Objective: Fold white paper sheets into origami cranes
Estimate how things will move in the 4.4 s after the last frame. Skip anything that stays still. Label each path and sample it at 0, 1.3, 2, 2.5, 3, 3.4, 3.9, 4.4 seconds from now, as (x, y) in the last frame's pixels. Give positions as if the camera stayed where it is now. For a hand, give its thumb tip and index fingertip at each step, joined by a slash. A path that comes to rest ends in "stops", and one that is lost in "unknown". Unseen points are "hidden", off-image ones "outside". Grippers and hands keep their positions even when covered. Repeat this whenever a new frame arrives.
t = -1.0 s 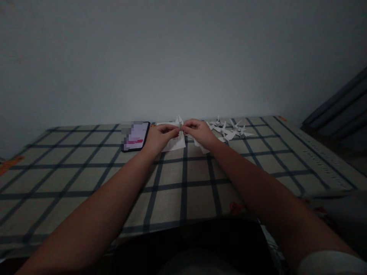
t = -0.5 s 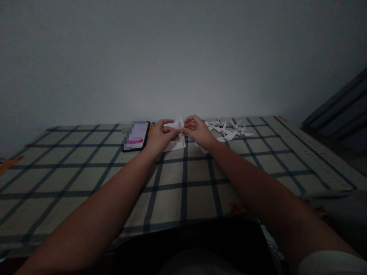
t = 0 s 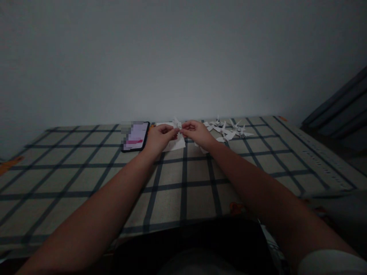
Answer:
left hand: (181, 129)/(176, 132) (179, 126)/(176, 130) (178, 126)/(181, 122) (179, 125)/(181, 120) (179, 128)/(174, 127) (178, 130)/(179, 132) (180, 127)/(181, 129) (181, 127)/(181, 128)
right hand: (179, 131)/(182, 128) (178, 132)/(178, 132) (179, 128)/(180, 131) (180, 127)/(180, 128) (181, 129)/(186, 123) (181, 130)/(182, 128) (179, 131)/(179, 124) (179, 131)/(181, 120)

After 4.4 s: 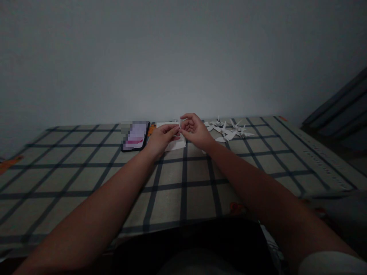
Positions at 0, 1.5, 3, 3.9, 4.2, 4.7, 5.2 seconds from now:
left hand: (181, 127)/(181, 128) (180, 128)/(176, 127) (180, 128)/(177, 128) (181, 131)/(177, 127) (179, 129)/(175, 131) (178, 131)/(176, 132) (179, 130)/(174, 120)
right hand: (179, 131)/(181, 120) (180, 130)/(182, 126) (180, 128)/(180, 129) (180, 129)/(181, 130) (181, 129)/(180, 130) (181, 130)/(179, 129) (179, 131)/(181, 123)

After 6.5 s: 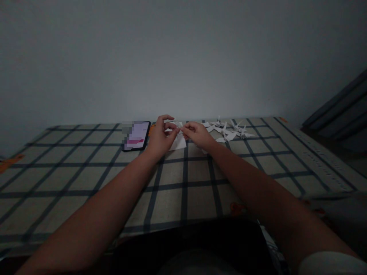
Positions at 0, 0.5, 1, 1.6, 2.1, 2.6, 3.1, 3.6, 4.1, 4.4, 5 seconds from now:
left hand: (180, 131)/(173, 120) (180, 131)/(176, 123) (182, 131)/(179, 130) (180, 132)/(177, 132) (180, 131)/(174, 124) (179, 130)/(168, 122) (179, 132)/(170, 118) (178, 134)/(177, 121) stops
right hand: (180, 130)/(182, 133) (181, 130)/(180, 128) (182, 129)/(182, 131) (183, 131)/(182, 130) (181, 132)/(180, 126) (180, 131)/(177, 130) (188, 125)/(181, 122) (181, 131)/(179, 123) (181, 131)/(184, 131) (182, 130)/(185, 132) (180, 131)/(179, 121)

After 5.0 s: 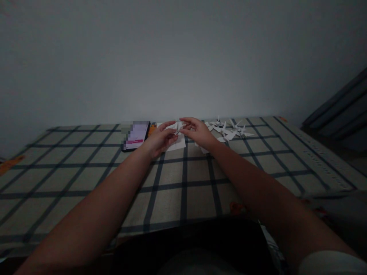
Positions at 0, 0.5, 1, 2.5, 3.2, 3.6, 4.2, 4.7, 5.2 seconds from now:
left hand: (177, 132)/(176, 122) (177, 128)/(173, 121) (181, 129)/(179, 125) (179, 132)/(177, 133) (177, 126)/(181, 127) (181, 131)/(180, 132) (182, 137)/(180, 134) (183, 131)/(181, 131) (182, 128)/(179, 129)
right hand: (180, 131)/(179, 121) (179, 132)/(179, 128) (180, 127)/(185, 133) (180, 131)/(182, 126) (181, 129)/(184, 129) (182, 130)/(182, 127) (183, 133)/(183, 132) (184, 128)/(184, 130) (182, 129)/(183, 134)

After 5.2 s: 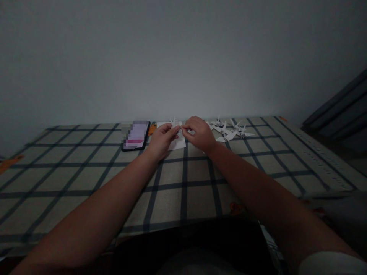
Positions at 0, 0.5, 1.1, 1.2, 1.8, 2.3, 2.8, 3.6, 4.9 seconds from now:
left hand: (182, 128)/(179, 128) (183, 129)/(181, 129) (180, 128)/(179, 128) (181, 129)/(179, 129) (179, 129)/(176, 128) (181, 127)/(176, 127) (181, 127)/(178, 132) (181, 127)/(179, 131) (170, 125)/(170, 122)
right hand: (183, 129)/(183, 134) (183, 128)/(181, 129) (182, 130)/(179, 132) (183, 127)/(182, 131) (180, 126)/(181, 131) (186, 127)/(189, 130) (183, 130)/(184, 133) (184, 124)/(186, 118) (190, 125)/(188, 119)

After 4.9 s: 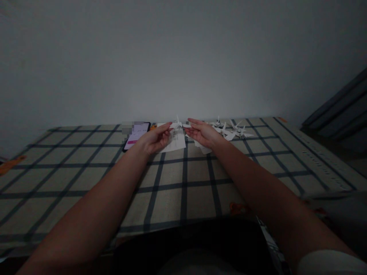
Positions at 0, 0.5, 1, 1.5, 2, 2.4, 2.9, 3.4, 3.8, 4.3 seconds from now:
white origami crane: (179, 125) (183, 127) (181, 126) (203, 125) (235, 136) (237, 137) (232, 138) (242, 142) stops
left hand: (170, 126)/(170, 123) (171, 126)/(170, 120) (172, 126)/(173, 122) (195, 132)/(196, 132) (228, 146)/(232, 144) (228, 152)/(234, 149) (220, 148)/(227, 144) (172, 131)/(175, 126) (165, 129)/(167, 125) (156, 123)/(161, 122)
right hand: (190, 126)/(188, 120) (195, 124)/(191, 118) (185, 127)/(183, 124) (208, 124)/(207, 124) (249, 140)/(246, 139) (250, 142)/(248, 141) (244, 141)/(245, 134) (179, 147)/(180, 145) (175, 146)/(176, 148) (174, 135)/(180, 140)

